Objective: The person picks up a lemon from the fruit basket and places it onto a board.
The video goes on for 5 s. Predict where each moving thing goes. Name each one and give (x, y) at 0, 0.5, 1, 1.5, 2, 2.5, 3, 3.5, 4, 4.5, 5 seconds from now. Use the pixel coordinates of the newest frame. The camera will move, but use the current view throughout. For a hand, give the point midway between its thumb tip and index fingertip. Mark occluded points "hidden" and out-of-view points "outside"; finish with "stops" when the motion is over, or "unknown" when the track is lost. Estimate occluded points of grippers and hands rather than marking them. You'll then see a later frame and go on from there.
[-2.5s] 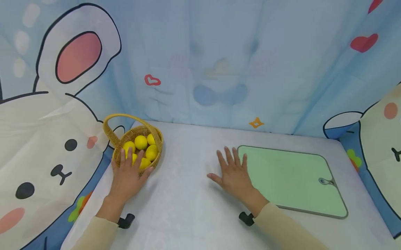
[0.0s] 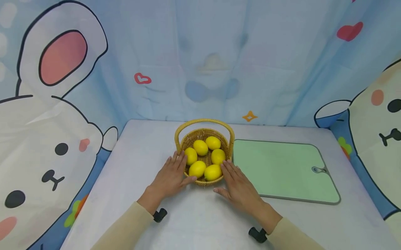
yellow lemon: (197, 169) (197, 169) (197, 169) (197, 169) (196, 169) (192, 167) (193, 167) (193, 166) (203, 156) (218, 160) (249, 149)
right hand: (229, 175) (225, 165) (210, 159) (206, 161) (208, 161) (206, 158) (200, 164) (200, 163) (211, 154) (226, 158) (257, 148)

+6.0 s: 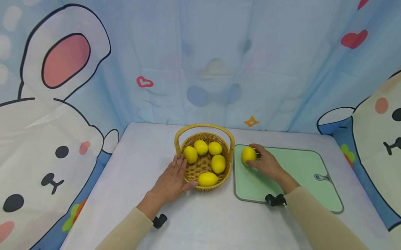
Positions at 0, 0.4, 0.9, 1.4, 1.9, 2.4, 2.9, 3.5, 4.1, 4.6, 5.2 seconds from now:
yellow lemon: (208, 179) (208, 179) (208, 179) (208, 179) (208, 179) (208, 179) (208, 179) (208, 179) (204, 180) (198, 169) (195, 170)
right hand: (257, 152) (258, 152) (258, 152) (259, 152) (260, 152) (262, 152) (262, 151) (223, 168) (213, 171) (213, 164) (207, 164)

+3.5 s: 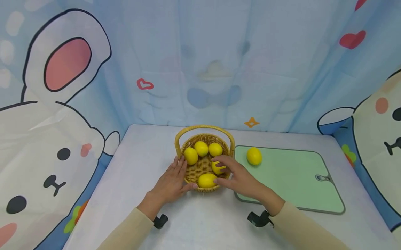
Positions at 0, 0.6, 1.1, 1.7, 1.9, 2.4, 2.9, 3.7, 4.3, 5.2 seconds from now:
yellow lemon: (207, 181) (204, 180) (199, 170) (195, 171) (193, 172) (193, 173) (193, 175) (201, 162) (210, 163) (239, 163)
right hand: (224, 169) (214, 172) (213, 165) (207, 165) (204, 168) (200, 170) (199, 172) (209, 161) (218, 160) (247, 161)

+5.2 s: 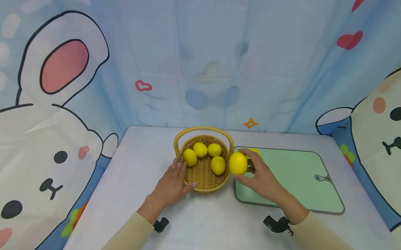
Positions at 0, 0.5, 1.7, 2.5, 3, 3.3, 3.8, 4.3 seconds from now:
yellow lemon: (238, 164) (264, 152) (274, 157) stops
right hand: (246, 162) (273, 149) (281, 154) stops

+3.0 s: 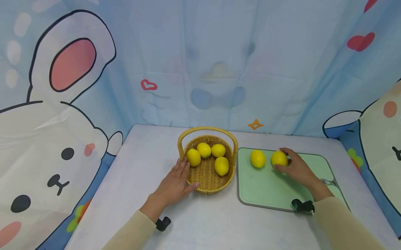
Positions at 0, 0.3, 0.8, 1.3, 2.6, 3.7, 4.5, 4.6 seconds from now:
yellow lemon: (222, 166) (222, 166) (222, 166) (222, 166) (222, 166) (222, 166) (213, 165) (210, 166)
right hand: (285, 156) (285, 156) (284, 156) (285, 156) (286, 153) (225, 163) (221, 160) (220, 160)

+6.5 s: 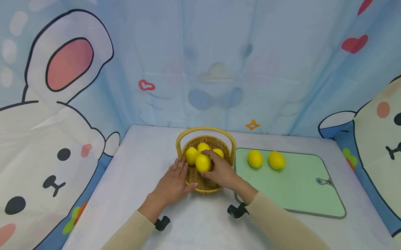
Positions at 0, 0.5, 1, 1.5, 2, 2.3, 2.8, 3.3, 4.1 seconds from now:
yellow lemon: (203, 163) (208, 162) (212, 163) (218, 165) (231, 165) (246, 161) (281, 151) (298, 155) (299, 161)
right hand: (213, 161) (217, 160) (221, 162) (227, 164) (241, 165) (255, 161) (288, 150) (305, 151) (307, 157)

